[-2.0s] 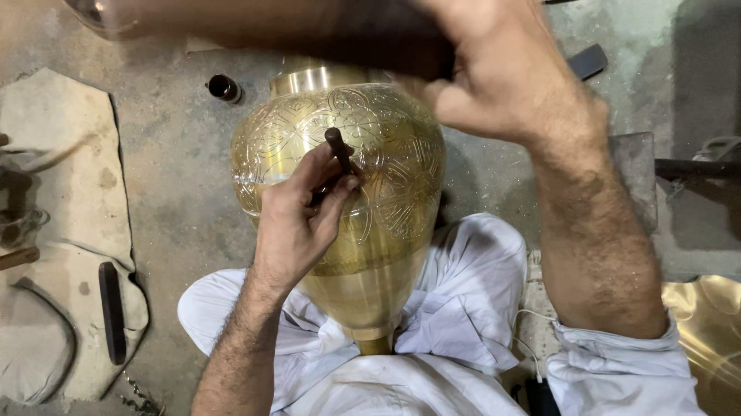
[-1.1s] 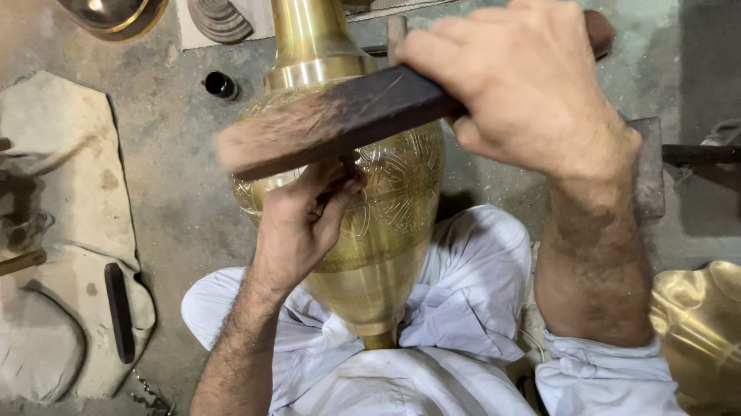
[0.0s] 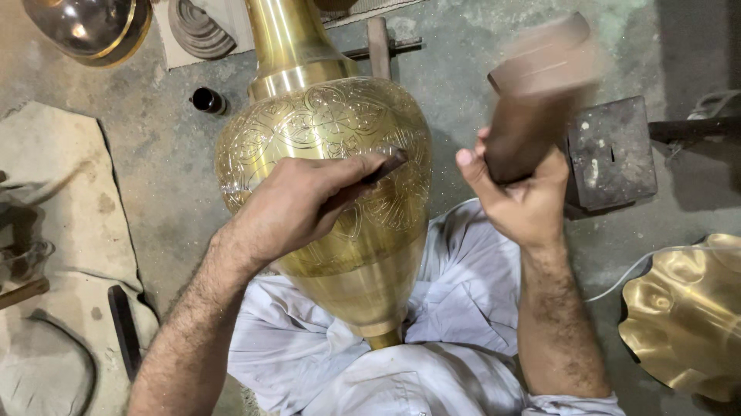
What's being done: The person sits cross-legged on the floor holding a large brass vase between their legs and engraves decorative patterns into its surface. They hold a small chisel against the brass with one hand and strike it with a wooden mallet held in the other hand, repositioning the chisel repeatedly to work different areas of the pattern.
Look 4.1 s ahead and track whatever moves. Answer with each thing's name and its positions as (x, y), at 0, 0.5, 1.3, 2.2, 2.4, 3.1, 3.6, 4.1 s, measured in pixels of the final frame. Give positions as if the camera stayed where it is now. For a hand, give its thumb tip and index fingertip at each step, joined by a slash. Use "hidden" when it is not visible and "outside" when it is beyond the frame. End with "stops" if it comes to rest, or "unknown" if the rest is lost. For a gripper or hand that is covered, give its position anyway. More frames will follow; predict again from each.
small metal chisel: (382, 169) (403, 179) (395, 196) (400, 198) (406, 200) (403, 206) (398, 204) (404, 203)
flat wooden mallet stick: (533, 110) (548, 161) (464, 196) (574, 188) (478, 206) (472, 207) (510, 216) (542, 205)
left hand: (370, 195)/(390, 159) (382, 199)/(402, 174) (372, 204)/(413, 189) (360, 207)/(417, 189) (365, 206)/(412, 192) (371, 205)/(419, 195) (361, 208)/(411, 196) (367, 204)/(414, 193)
right hand: (463, 166)/(480, 133) (470, 191)/(481, 185) (468, 205)/(484, 187) (478, 209)/(496, 195) (458, 220)/(477, 207) (454, 217)/(463, 207) (456, 217)/(473, 205) (466, 213)/(487, 198)

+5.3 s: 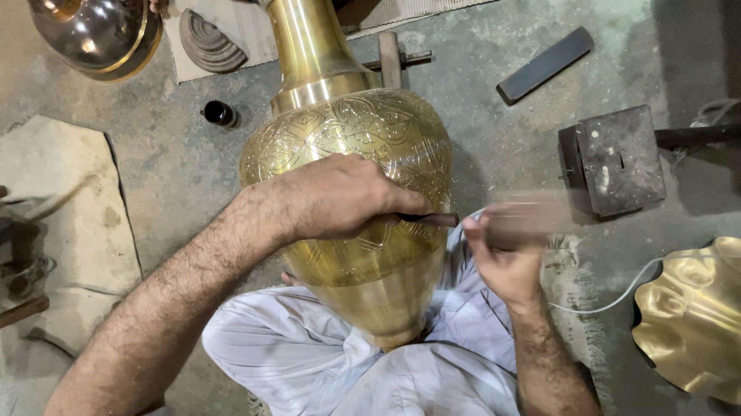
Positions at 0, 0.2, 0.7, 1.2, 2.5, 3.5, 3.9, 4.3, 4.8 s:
small metal chisel: (426, 218) (425, 216) (412, 218) (412, 227) (422, 184) (421, 187) (412, 162) (405, 157) (401, 152)
flat wooden mallet stick: (523, 222) (560, 220) (467, 221) (472, 224) (462, 205) (487, 186) (582, 110) (463, 127) (541, 95)
left hand: (386, 215)/(426, 211) (389, 216)/(428, 209) (379, 216)/(422, 210) (385, 227)/(420, 217) (400, 200)/(420, 191) (398, 200)/(424, 189) (391, 187)/(413, 162) (387, 185)/(407, 150) (385, 181)/(403, 146)
right hand: (473, 227)/(490, 210) (479, 228)/(490, 213) (476, 232)/(494, 209) (471, 230)/(489, 212) (452, 255)/(471, 232) (482, 235)/(505, 220) (492, 207)/(520, 185) (487, 206)/(506, 165) (493, 192)/(517, 148)

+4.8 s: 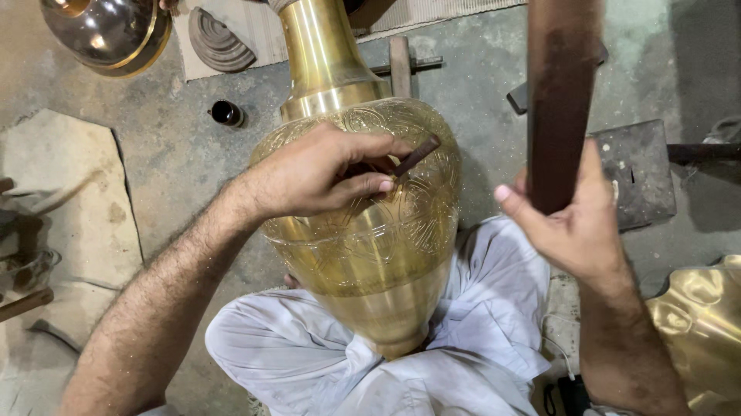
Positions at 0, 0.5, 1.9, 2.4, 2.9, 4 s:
small metal chisel: (412, 159) (409, 157) (409, 164) (404, 159) (405, 167) (398, 181)
flat wooden mallet stick: (560, 104) (581, 97) (462, 136) (459, 131) (454, 137) (461, 136)
left hand: (395, 189)/(414, 153) (391, 187)/(408, 150) (388, 193)/(403, 163) (388, 193)/(405, 160) (386, 196)/(401, 165) (379, 209)/(396, 175)
right hand: (506, 202)/(533, 157) (503, 190)/(532, 139) (492, 199)/(510, 155) (494, 197)/(515, 155) (490, 200)/(507, 159) (495, 200)/(522, 162)

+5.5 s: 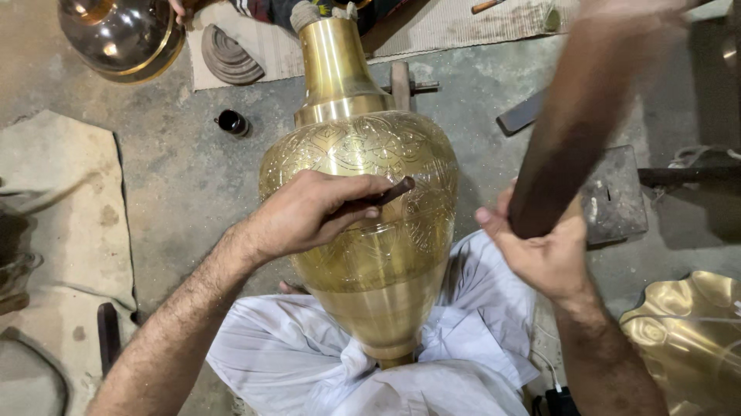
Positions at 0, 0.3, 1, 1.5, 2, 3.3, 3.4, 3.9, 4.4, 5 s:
small metal chisel: (391, 193) (390, 199) (297, 165) (411, 163) (416, 175) (259, 319) (243, 318) (275, 309) (292, 198) (391, 159)
flat wooden mallet stick: (573, 127) (515, 168) (590, 160) (455, 210) (481, 188) (495, 259) (495, 261) (494, 265) (538, 227) (481, 206)
left hand: (373, 217)/(392, 184) (372, 222)/(389, 193) (312, 194)/(315, 167) (394, 188)/(417, 156) (392, 193)/(416, 170) (269, 332)/(257, 315) (254, 328)/(241, 313) (283, 324)/(275, 301) (292, 229)/(292, 192) (368, 178)/(408, 158)
right hand: (483, 219)/(506, 198) (486, 228)/(502, 197) (505, 240)/(528, 212) (468, 256)/(483, 223) (489, 230)/(513, 203) (462, 268)/(482, 251) (461, 268)/(482, 252) (463, 269)/(485, 258) (492, 256)/(513, 239) (481, 242)/(510, 215)

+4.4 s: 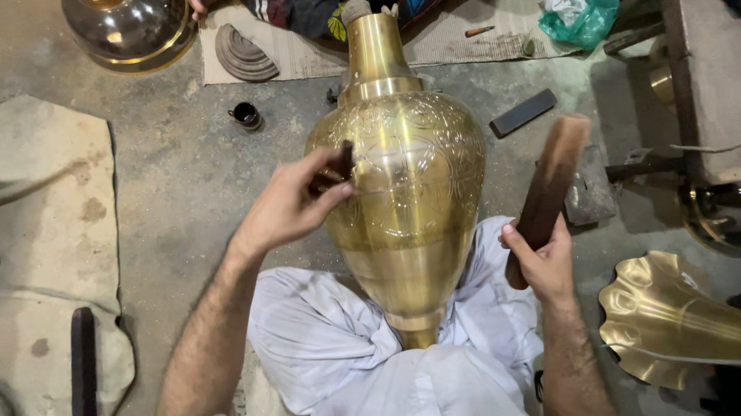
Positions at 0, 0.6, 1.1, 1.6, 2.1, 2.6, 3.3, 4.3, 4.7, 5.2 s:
small metal chisel: (346, 164) (438, 130) (445, 148) (448, 149) (443, 144) (439, 137) (430, 132) (420, 135) (414, 133) (407, 130)
flat wooden mallet stick: (546, 199) (494, 186) (601, 155) (521, 166) (517, 154) (514, 141) (548, 118) (590, 110) (530, 117) (499, 106)
left hand: (346, 192)/(344, 161) (419, 145)/(451, 131) (423, 157)/(457, 150) (426, 157)/(463, 152) (419, 154)/(451, 144) (417, 151)/(446, 139) (412, 149)/(442, 125) (401, 151)/(431, 129) (397, 151)/(423, 128) (389, 150)/(413, 122)
right hand: (508, 227)/(524, 212) (497, 215)/(519, 193) (530, 192)/(557, 179) (509, 190)/(534, 168) (512, 178)/(538, 155) (513, 165)/(534, 142) (506, 158)/(519, 138) (520, 151)/(540, 129) (511, 139)/(523, 128) (496, 130)/(511, 104)

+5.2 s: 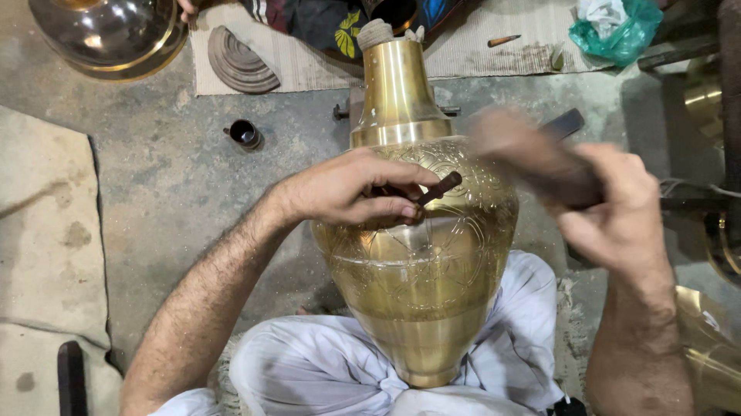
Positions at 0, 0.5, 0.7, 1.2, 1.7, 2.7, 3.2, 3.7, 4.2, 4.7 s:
small metal chisel: (434, 192) (423, 185) (407, 176) (394, 171) (370, 175) (355, 186) (357, 191) (358, 193) (359, 203) (350, 201)
flat wooden mallet stick: (542, 162) (548, 132) (614, 99) (436, 102) (391, 100) (301, 77) (366, 132) (389, 129) (383, 128) (388, 133)
left hand: (413, 214)/(441, 181) (403, 214)/(424, 177) (396, 204)/(414, 167) (390, 200)/(395, 168) (380, 201)/(374, 170) (372, 206)/(358, 178) (374, 208)/(362, 187) (376, 215)/(363, 188) (375, 220)/(362, 196) (369, 217)/(356, 200)
right hand: (535, 189)/(557, 162) (540, 174)/(558, 146) (535, 136)/(560, 110) (482, 128)/(469, 91) (443, 104)/(428, 74) (390, 113)/(358, 80) (403, 120)/(378, 98) (423, 114)/(405, 92) (395, 120)/(388, 93) (387, 113)/(372, 87)

